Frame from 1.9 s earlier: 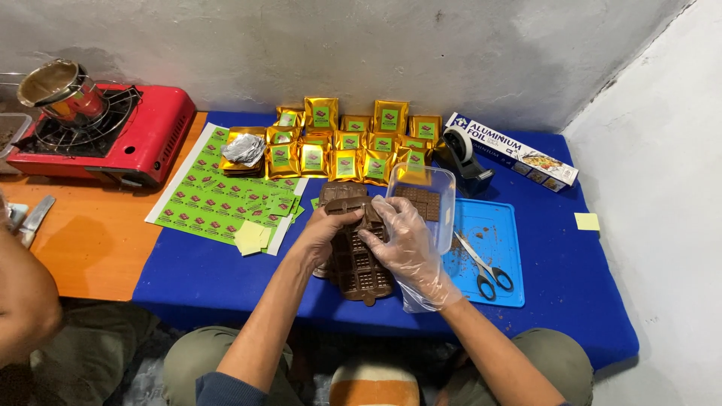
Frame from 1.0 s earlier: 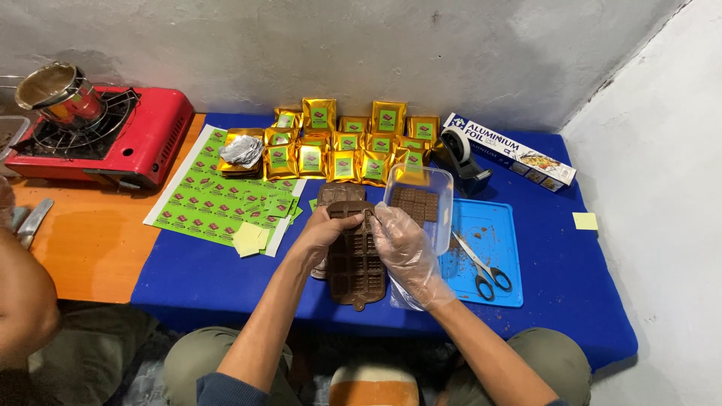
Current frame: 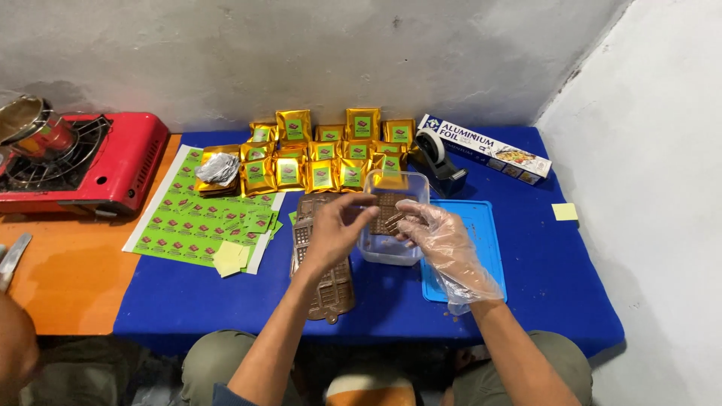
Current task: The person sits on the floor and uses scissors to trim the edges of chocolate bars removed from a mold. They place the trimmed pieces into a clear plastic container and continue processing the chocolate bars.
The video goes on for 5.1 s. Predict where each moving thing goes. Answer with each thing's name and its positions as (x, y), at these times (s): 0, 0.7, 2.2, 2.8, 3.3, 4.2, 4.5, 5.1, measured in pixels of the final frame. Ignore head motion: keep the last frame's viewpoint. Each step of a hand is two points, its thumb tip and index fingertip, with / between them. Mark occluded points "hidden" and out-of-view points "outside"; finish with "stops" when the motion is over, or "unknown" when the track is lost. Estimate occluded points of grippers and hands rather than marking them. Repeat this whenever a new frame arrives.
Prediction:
small chocolate bar: (385, 217) (434, 214) (434, 210) (436, 208) (434, 206) (435, 209) stops
black-handled scissors: (461, 264) (467, 258) (478, 244) (460, 251) stops
left hand: (376, 213)/(376, 200) (438, 218)/(436, 202) (436, 213)/(434, 202) (435, 211)/(435, 199) (434, 208)/(434, 197) (436, 212)/(436, 199) (439, 215)/(439, 202) (441, 217)/(442, 205)
right hand: (395, 224)/(399, 205) (482, 280)/(476, 267) (470, 256)/(469, 245) (454, 260)/(447, 254) (447, 267)/(441, 256) (445, 267)/(441, 255) (445, 268)/(443, 255) (449, 263)/(445, 253)

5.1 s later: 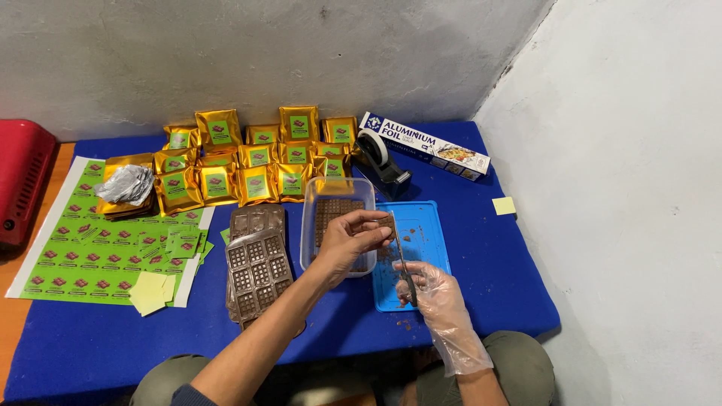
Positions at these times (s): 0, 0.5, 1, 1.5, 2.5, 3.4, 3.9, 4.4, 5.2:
left hand: (387, 231)/(388, 218) (383, 227)/(384, 208) (375, 220)/(372, 204) (375, 221)/(370, 211) (379, 224)/(379, 213) (382, 227)/(382, 213) (376, 221)/(374, 206) (375, 221)/(371, 209) (385, 233)/(382, 221)
right hand: (398, 278)/(394, 266) (400, 282)/(396, 264) (403, 283)/(392, 264) (393, 288)/(387, 271) (390, 289)/(387, 269) (395, 283)/(393, 266) (395, 285)/(388, 271) (390, 291)/(386, 271) (392, 285)/(389, 268)

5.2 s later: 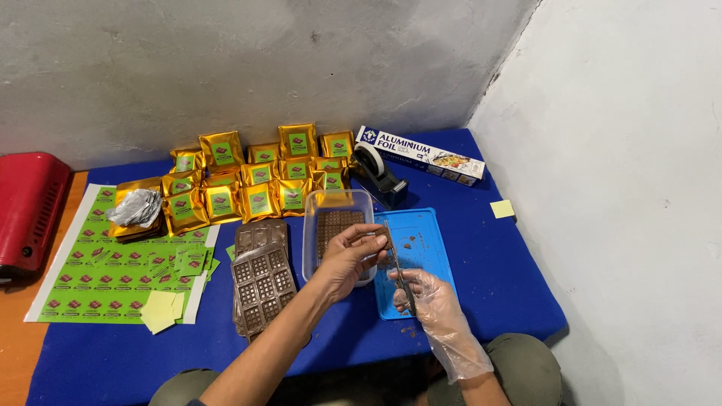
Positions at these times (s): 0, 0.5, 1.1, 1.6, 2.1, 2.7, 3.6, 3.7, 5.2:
small chocolate bar: (381, 238) (384, 242) (374, 230) (373, 229) (375, 230) (375, 230) (382, 240) (383, 244) (342, 233)
left hand: (382, 241)/(379, 229) (386, 244)/(383, 232) (371, 231)/(369, 213) (370, 230)/(366, 223) (372, 233)/(371, 222) (372, 231)/(371, 222) (381, 240)/(382, 232) (385, 245)/(386, 236) (341, 231)/(341, 218)
right hand: (391, 292)/(389, 276) (398, 288)/(395, 271) (389, 292)/(385, 278) (386, 297)/(384, 277) (389, 297)/(385, 277) (389, 294)/(385, 278) (392, 294)/(389, 274) (393, 290)/(390, 274) (424, 286)/(415, 279)

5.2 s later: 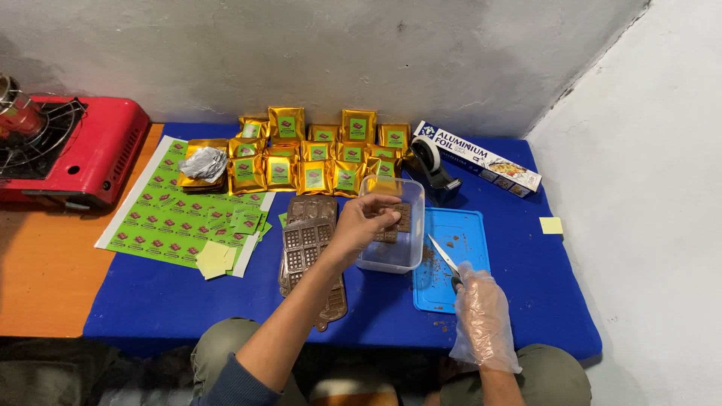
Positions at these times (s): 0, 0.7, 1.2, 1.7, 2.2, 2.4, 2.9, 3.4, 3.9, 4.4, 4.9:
small chocolate bar: (399, 218) (384, 232) (392, 242) (394, 234) (409, 226) (408, 231) (401, 236) (400, 237) (398, 231) (405, 239) (405, 239)
left hand: (399, 215)/(400, 204) (387, 229)/(386, 214) (393, 251)/(392, 233) (385, 243)/(378, 222) (366, 222)/(352, 201) (366, 221)/(352, 198) (361, 216)/(348, 194) (299, 192)/(286, 173) (284, 192)/(270, 175) (305, 255)/(287, 228) (297, 240)/(279, 219)
right hand: (466, 285)/(458, 277) (455, 279)/(457, 269) (392, 264)/(388, 234) (388, 255)/(386, 230) (408, 242)/(404, 224) (404, 243)/(407, 232) (400, 247)/(404, 238) (404, 241)/(404, 239) (401, 239)/(401, 233) (344, 293)/(344, 293) (334, 299)/(343, 266)

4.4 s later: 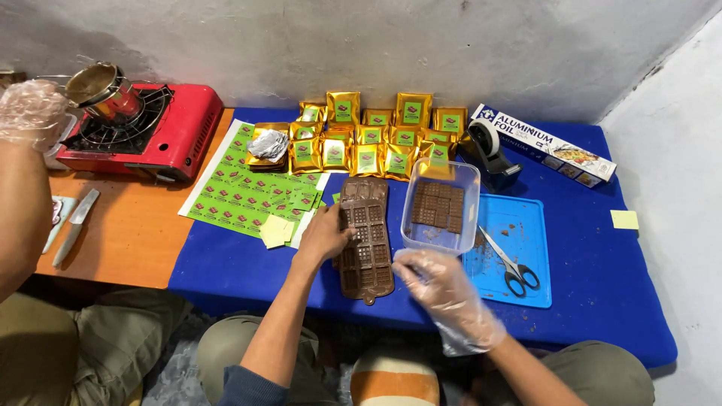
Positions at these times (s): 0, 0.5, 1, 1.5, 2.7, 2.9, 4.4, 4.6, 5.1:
empty brown silicone chocolate mold: (364, 248) (363, 247) (368, 253) (372, 259) (583, 234) (587, 243) (576, 253) stops
chocolate-filled brown silicone mold: (364, 189) (364, 189) (364, 189) (364, 189) (364, 189) (364, 189) (364, 225) stops
left hand: (356, 232)/(340, 206) (349, 216)/(334, 197) (356, 221)/(354, 215) (355, 225)/(353, 217) (410, 190)/(399, 170) (378, 206)/(359, 185) (367, 259)/(333, 228) (365, 260)/(339, 226) (367, 259)/(335, 222)
right hand: (394, 267)/(394, 266) (382, 274)/(392, 244) (377, 268)/(388, 249) (376, 273)/(383, 258) (593, 228)/(591, 217) (588, 242)/(587, 232) (457, 276)/(461, 269) (432, 286)/(432, 277) (406, 290)/(404, 273)

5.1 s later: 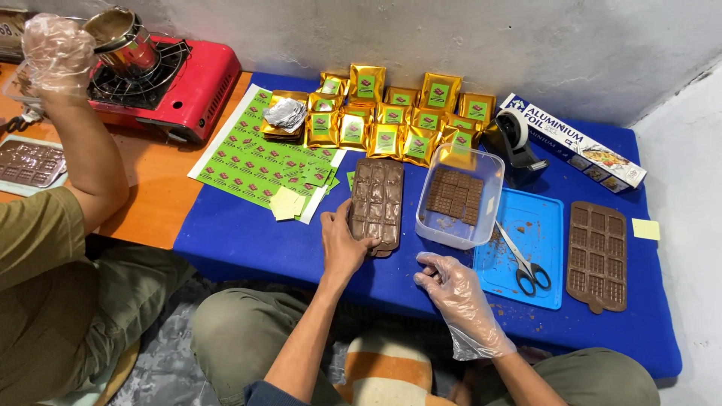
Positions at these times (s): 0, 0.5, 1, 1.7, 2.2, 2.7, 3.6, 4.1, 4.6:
left hand: (378, 239)/(350, 198) (364, 232)/(348, 207) (369, 235)/(356, 215) (366, 230)/(360, 224) stops
right hand: (417, 275)/(416, 258) (412, 258)/(411, 245) (384, 236)/(388, 234) (371, 236)/(383, 229) (376, 235)/(385, 229) (377, 235)/(385, 230) (401, 261)/(412, 247) (369, 236)/(385, 212) (369, 233)/(381, 219)

